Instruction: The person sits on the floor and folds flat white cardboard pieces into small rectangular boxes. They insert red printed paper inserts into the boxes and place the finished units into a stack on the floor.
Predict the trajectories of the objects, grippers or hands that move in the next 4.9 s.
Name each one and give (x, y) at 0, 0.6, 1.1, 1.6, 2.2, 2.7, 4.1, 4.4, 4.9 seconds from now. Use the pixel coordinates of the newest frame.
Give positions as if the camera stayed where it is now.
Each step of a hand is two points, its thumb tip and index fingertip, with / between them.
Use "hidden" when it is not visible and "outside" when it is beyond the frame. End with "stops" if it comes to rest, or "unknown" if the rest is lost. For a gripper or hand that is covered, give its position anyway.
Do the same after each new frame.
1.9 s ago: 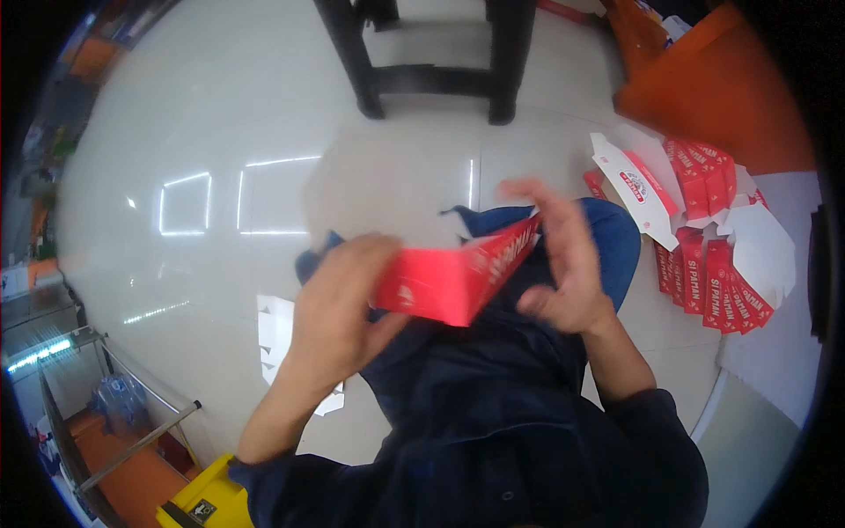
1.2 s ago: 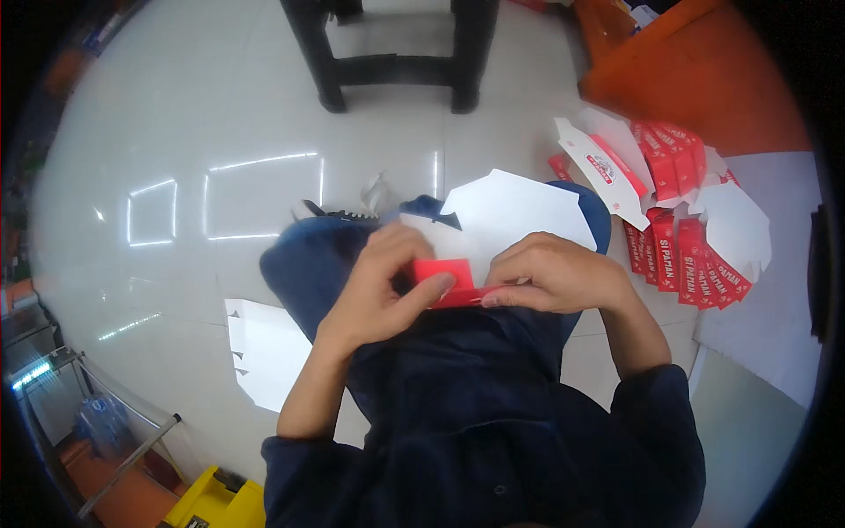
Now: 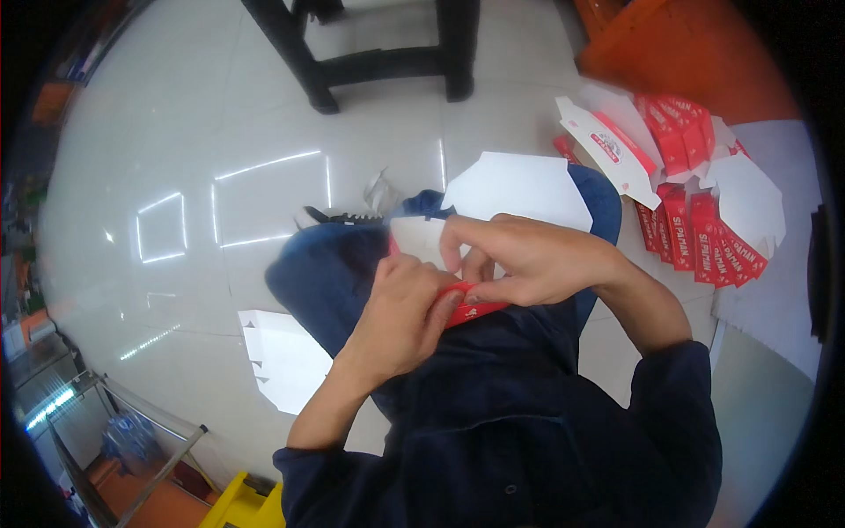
red and white cardboard box: (475, 251) (446, 214) (463, 218) (491, 169) (763, 191) (758, 199) (699, 171) stops
red and white cardboard box: (288, 359) (288, 359) (288, 359) (288, 359) (288, 359) (293, 354) (358, 294) (356, 288) (311, 292)
left hand: (445, 295)/(449, 285) (386, 272)/(383, 270) (428, 271)/(416, 276) (460, 241)/(466, 226) (354, 219)/(337, 168) (281, 318)/(263, 313) (406, 377)/(413, 323) (347, 374)/(350, 363) (345, 356)/(348, 345)
right hand: (474, 297)/(453, 268) (489, 226)/(480, 204) (483, 249)/(492, 224) (487, 262)/(496, 212) (776, 262)/(791, 242) (769, 252)/(771, 239) (490, 327)/(473, 264) (463, 295)/(460, 282) (424, 317)/(407, 314)

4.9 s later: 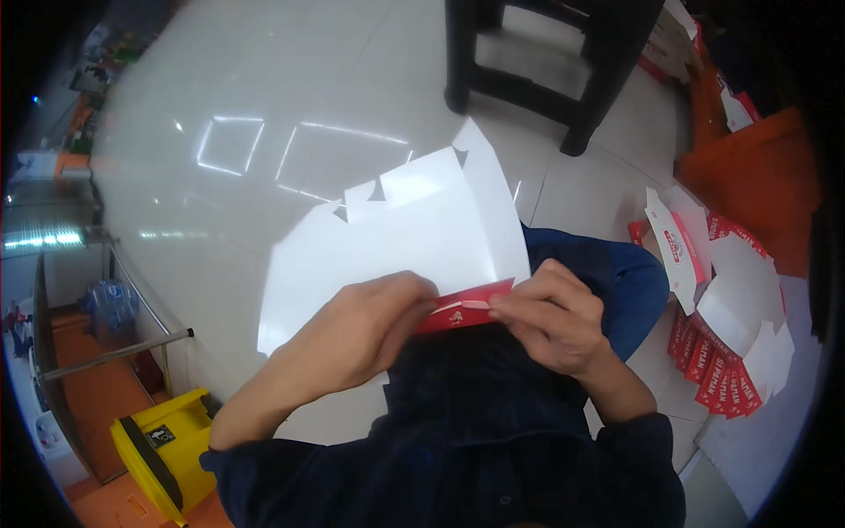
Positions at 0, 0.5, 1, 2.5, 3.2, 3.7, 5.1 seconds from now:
red and white cardboard box: (396, 251) (396, 251) (376, 236) (408, 252) (409, 264) (384, 226) (432, 263)
left hand: (417, 314)/(425, 305) (408, 309)/(412, 302) (415, 305)/(419, 293) (427, 306)/(438, 292) (425, 372)/(442, 363) (427, 360)/(436, 344) (409, 322)/(425, 306)
right hand: (499, 311)/(496, 299) (470, 310)/(473, 292) (482, 290)/(491, 276) (471, 311)/(453, 288) (507, 362)/(492, 351) (491, 345)/(482, 341) (477, 318)/(466, 307)

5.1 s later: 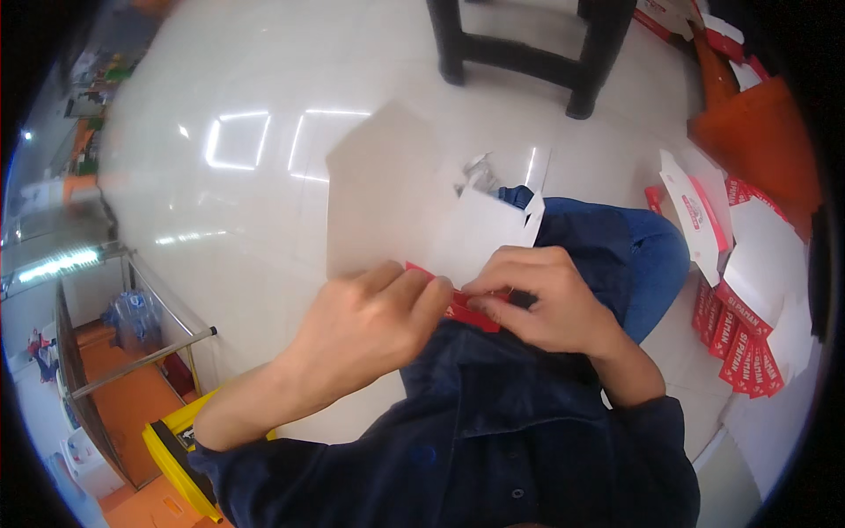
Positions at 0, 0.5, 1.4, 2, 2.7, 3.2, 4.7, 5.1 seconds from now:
red and white cardboard box: (436, 244) (485, 214) (640, 247) (593, 288) (597, 284) (589, 277) (566, 211) (597, 167)
left hand: (411, 310)/(425, 292) (473, 272)/(504, 220) (529, 251)/(501, 137) (512, 317)/(518, 295) (528, 307)/(521, 292) (540, 298)/(535, 293) (540, 260)/(528, 259) (574, 262)/(593, 239)
right hand: (484, 300)/(470, 289) (533, 249)/(528, 231) (591, 320)/(591, 304) (544, 324)/(544, 318) (565, 324)/(565, 282) (571, 313)/(571, 271) (555, 265)/(565, 241) (569, 266)/(596, 241)

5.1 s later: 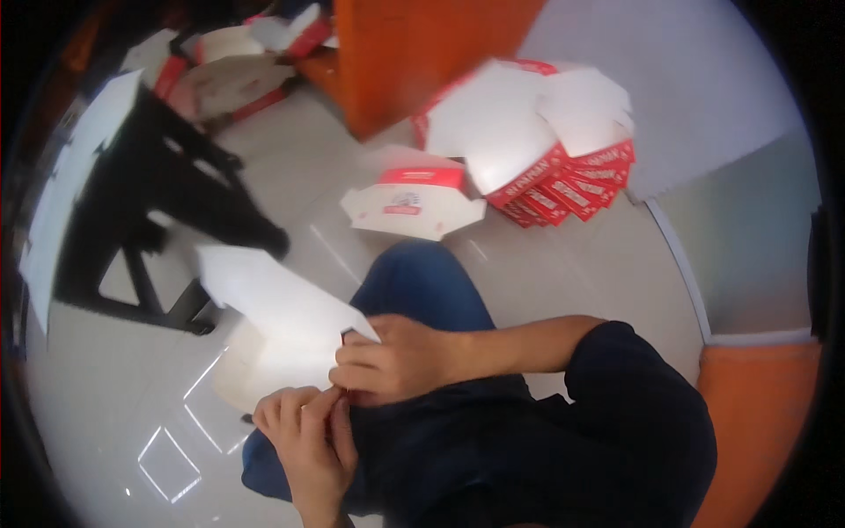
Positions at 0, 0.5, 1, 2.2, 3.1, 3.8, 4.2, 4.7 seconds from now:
red and white cardboard box: (284, 337) (414, 150) (292, 219) stops
red and white cardboard box: hidden hidden (70, 158) (278, 470) (288, 480) (289, 478) (312, 473) (312, 467)
stack of flat white cardboard blanks: (73, 172) (73, 172) (74, 166) (277, 495) (279, 506) outside stops
left hand: (343, 408)/(328, 389) (187, 370)/(122, 338) (70, 230)/(66, 234) (373, 497)/(328, 470) (382, 480)/(314, 463) (350, 488)/(344, 487) (370, 454)/(371, 471) (354, 467)/(358, 464)
right hand: (354, 401)/(339, 377) (499, 197)/(480, 152) (414, 321)/(415, 316) (293, 416)/(285, 421) (289, 404)/(284, 398) (387, 431)/(360, 432) (413, 412)/(384, 403) (431, 427)/(372, 401)

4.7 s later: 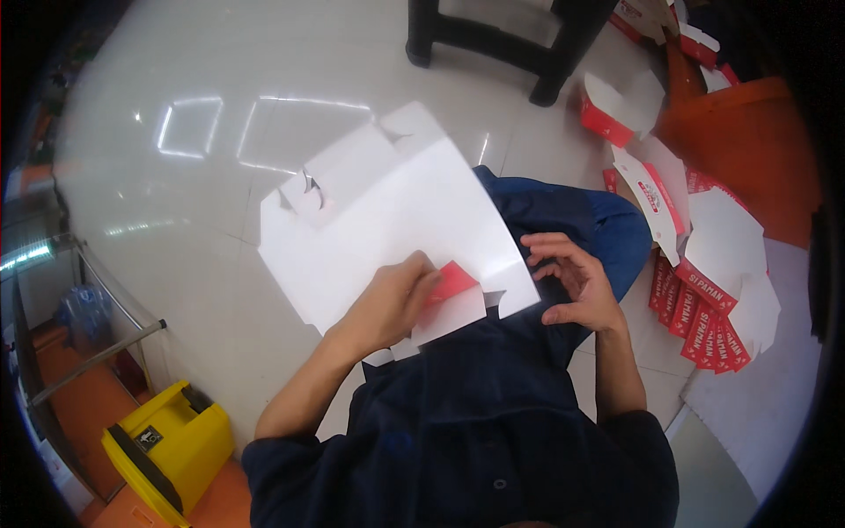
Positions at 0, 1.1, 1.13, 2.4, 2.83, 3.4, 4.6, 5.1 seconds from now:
red and white cardboard box: (393, 235) (265, 254) (264, 249) (348, 205) (355, 213) (343, 221) (442, 177) (537, 170)
stack of flat white cardboard blanks: (396, 240) (378, 205) (389, 193) hidden hidden hidden hidden hidden
left hand: (430, 277)/(430, 278) (217, 285)/(228, 281) (221, 283)/(231, 280) (354, 247)/(388, 224) (385, 263)/(403, 248) (396, 287)/(407, 226) (426, 287)/(460, 213) (420, 241)/(406, 183)
right hand: (537, 322)/(534, 254) (470, 224)/(468, 215) (485, 219)/(482, 209) (501, 290)/(506, 248) (480, 282)/(489, 275) (457, 275)/(453, 254) (476, 245)/(470, 221) (596, 236)/(623, 182)

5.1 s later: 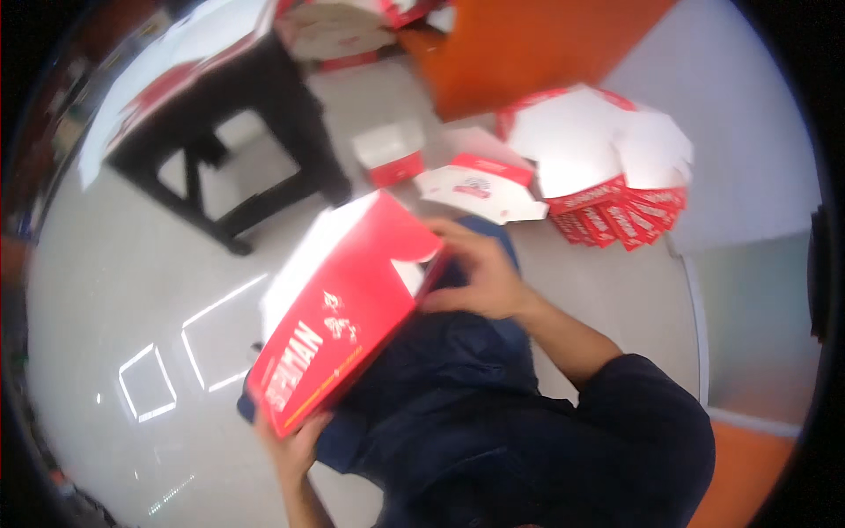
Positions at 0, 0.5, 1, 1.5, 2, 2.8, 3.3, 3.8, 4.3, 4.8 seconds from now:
red and white cardboard box: (343, 304) (371, 335) (373, 347) (374, 344) (373, 349) (376, 358) (375, 354) (362, 361) (363, 365) (352, 350)
left hand: (326, 413)/(285, 384) (359, 392)/(346, 389) (368, 428)/(355, 424) (374, 385)/(363, 374) (380, 381)/(360, 374) (382, 394)/(372, 383) (349, 394)/(349, 386) (320, 392)/(321, 393) (323, 392)/(321, 394) (344, 398)/(339, 398)
right hand: (423, 309)/(406, 244) (424, 364)/(414, 351) (410, 356)/(415, 341) (410, 363)/(416, 348) (408, 374)/(410, 364) (394, 377)/(367, 364) (414, 354)/(400, 330) (409, 345)/(403, 331) (422, 363)/(407, 352) (382, 369)/(378, 352)

